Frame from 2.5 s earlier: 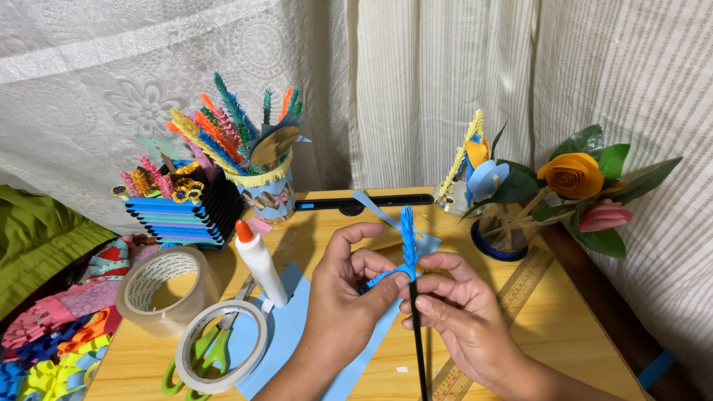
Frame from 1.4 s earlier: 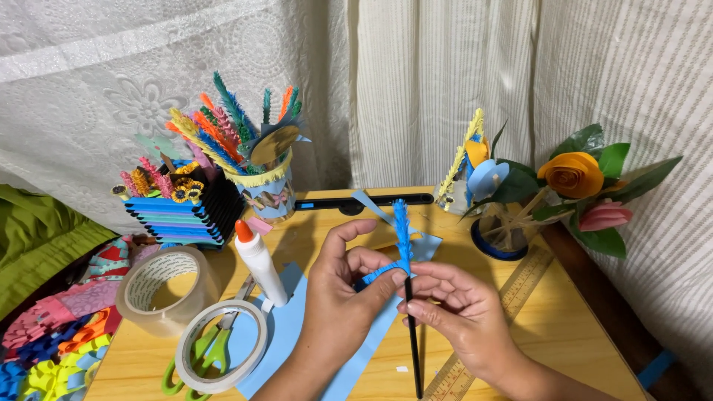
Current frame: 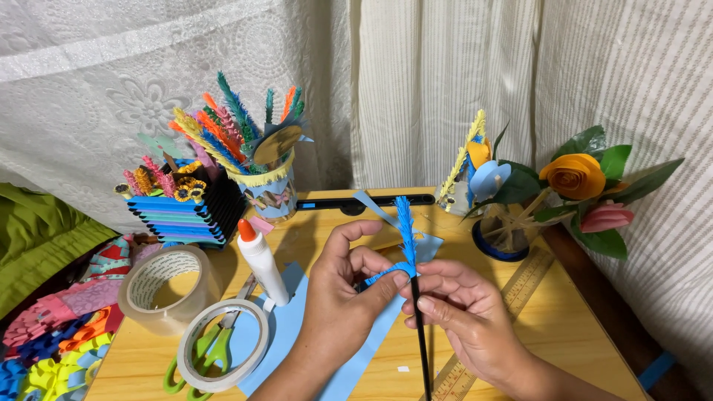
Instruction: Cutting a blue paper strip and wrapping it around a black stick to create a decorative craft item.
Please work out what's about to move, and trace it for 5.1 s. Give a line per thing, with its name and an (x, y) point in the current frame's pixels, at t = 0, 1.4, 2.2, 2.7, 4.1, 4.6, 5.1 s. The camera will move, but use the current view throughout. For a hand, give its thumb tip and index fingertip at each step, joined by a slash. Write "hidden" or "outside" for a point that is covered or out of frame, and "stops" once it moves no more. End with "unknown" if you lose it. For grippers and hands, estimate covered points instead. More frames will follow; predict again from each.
right hand: (422, 305)/(419, 272) (422, 302)/(412, 267) (419, 302)/(416, 265) (421, 301)/(426, 268) (410, 310)/(411, 278) (415, 302)/(416, 264) (420, 299)/(422, 257)

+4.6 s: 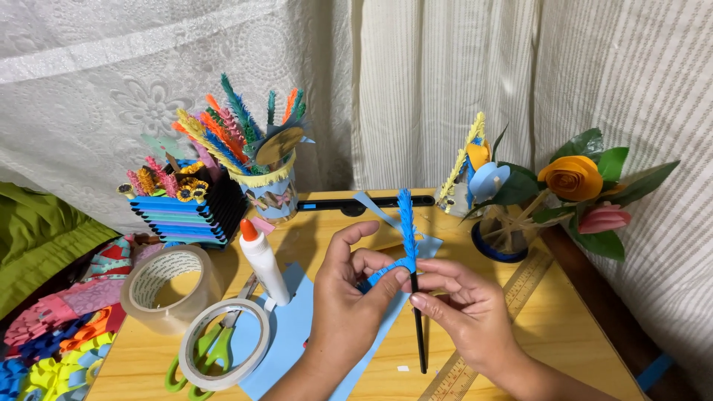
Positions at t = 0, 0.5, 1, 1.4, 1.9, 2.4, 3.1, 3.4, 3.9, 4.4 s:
right hand: (415, 301)/(415, 264) (419, 299)/(422, 257) (422, 304)/(419, 265) (417, 300)/(413, 268) (419, 303)/(415, 273) (419, 302)/(418, 268) (421, 301)/(422, 274) (422, 301)/(426, 289) (424, 304)/(425, 297) (412, 310)/(419, 285)

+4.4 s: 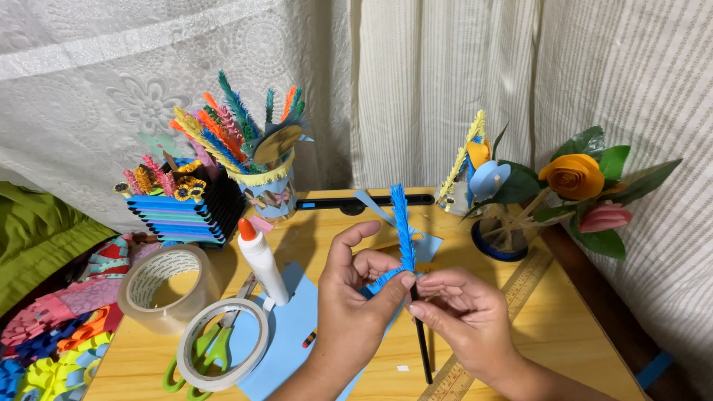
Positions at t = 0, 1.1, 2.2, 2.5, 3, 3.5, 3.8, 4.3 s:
black stick with blue fringed wrap: (413, 286) (418, 278) (419, 279) (421, 277) (419, 278) (411, 279) (417, 275) (425, 268)
blue fringed paper strip: (388, 276) (395, 271) (400, 272) (403, 269) (400, 272) (393, 271) (399, 268) (405, 269)
left hand: (411, 275)/(380, 230) (407, 273)/(384, 232) (412, 276)/(389, 237) (410, 275)/(387, 235) (412, 275)/(389, 236) (405, 269)/(378, 231) (411, 273)/(385, 232) (413, 276)/(407, 279)
right hand: (414, 311)/(420, 285) (425, 288)/(436, 266) (426, 290)/(434, 270) (426, 292)/(427, 270) (426, 292)/(423, 271) (413, 306)/(413, 272) (422, 292)/(417, 267) (429, 284)/(427, 257)

